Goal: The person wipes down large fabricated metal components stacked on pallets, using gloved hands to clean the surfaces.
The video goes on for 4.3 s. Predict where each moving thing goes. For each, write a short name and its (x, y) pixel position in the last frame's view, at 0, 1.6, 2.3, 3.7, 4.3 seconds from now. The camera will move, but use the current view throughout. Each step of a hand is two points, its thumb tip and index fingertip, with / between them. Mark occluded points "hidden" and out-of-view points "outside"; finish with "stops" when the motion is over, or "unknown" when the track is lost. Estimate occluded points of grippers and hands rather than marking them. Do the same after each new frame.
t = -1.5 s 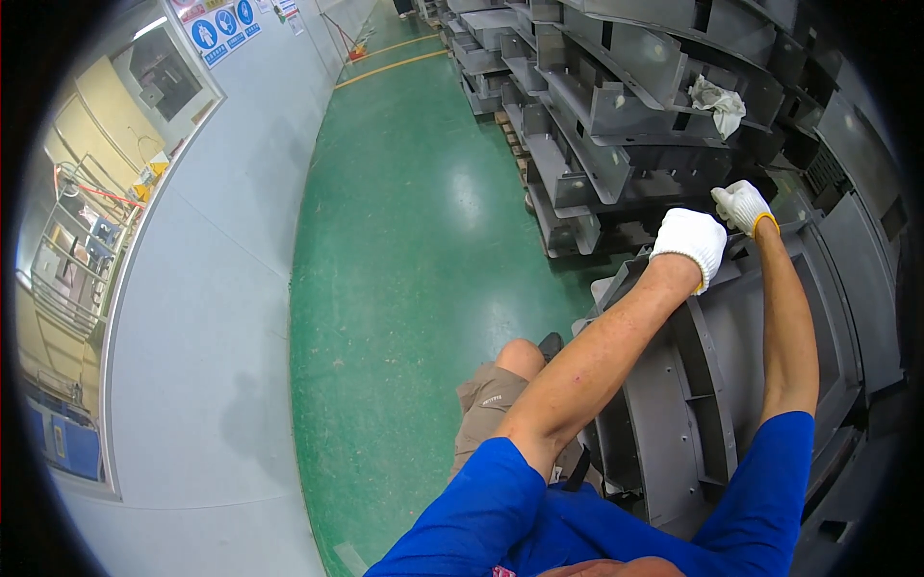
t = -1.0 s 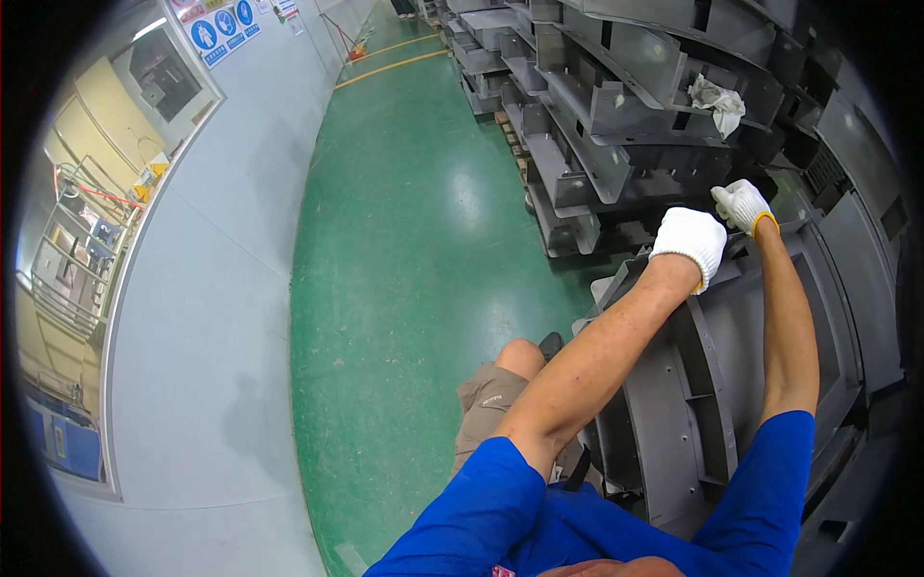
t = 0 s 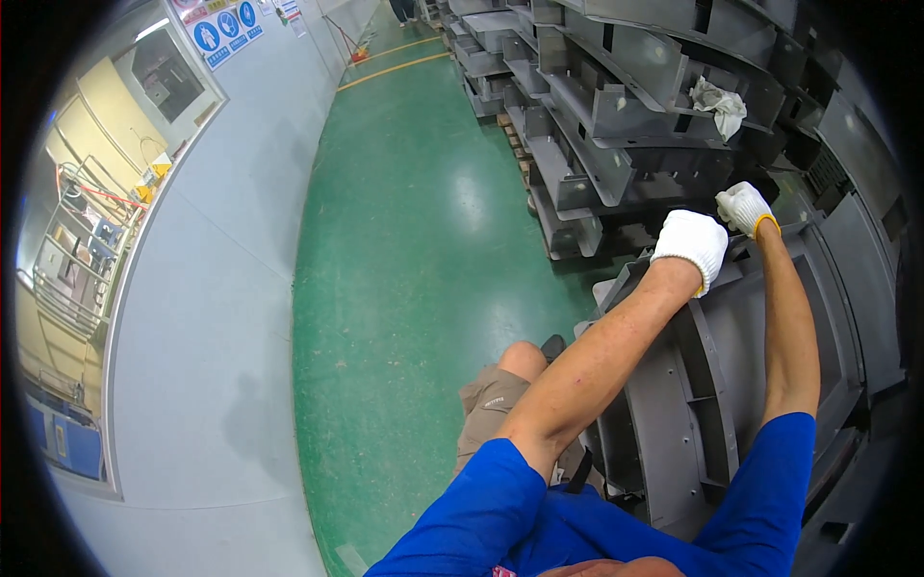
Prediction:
right hand: (723, 196)/(725, 213) (724, 193)/(730, 201) (726, 202)/(726, 206) (728, 215)/(724, 214) (728, 212)/(724, 214)

